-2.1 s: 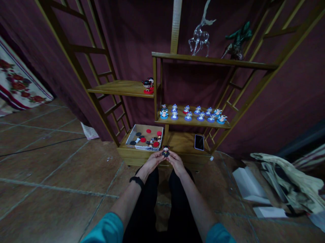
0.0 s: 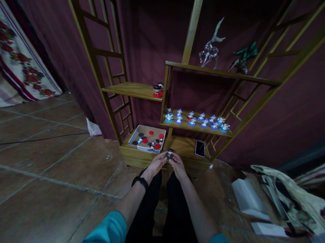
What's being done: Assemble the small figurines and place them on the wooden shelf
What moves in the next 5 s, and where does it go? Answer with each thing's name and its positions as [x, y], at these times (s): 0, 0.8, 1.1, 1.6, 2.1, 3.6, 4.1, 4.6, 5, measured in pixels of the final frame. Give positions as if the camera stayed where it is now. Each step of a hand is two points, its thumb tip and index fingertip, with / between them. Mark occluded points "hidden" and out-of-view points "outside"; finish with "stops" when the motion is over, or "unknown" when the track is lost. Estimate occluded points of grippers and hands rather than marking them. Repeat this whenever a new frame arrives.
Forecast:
small black-haired figurine: [170, 155] [162, 152] [159, 152] stops
left hand: [168, 159]/[168, 152] [161, 158]/[161, 151] [157, 157]/[157, 151] [157, 156]/[157, 151] [160, 156]/[160, 151] stops
right hand: [170, 160]/[172, 154] [163, 158]/[164, 153] [159, 157]/[160, 153] [160, 157]/[161, 153] [163, 156]/[164, 153] stops

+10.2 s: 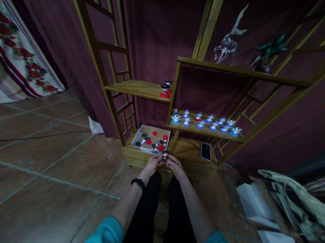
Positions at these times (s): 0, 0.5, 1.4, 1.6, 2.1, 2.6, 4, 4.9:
left hand: [163, 157]/[163, 157] [163, 158]/[164, 155] [163, 158]/[165, 155] [163, 158]/[164, 155] [162, 158]/[164, 155] [163, 159]/[164, 155] [166, 162]/[166, 155] [167, 164]/[168, 158]

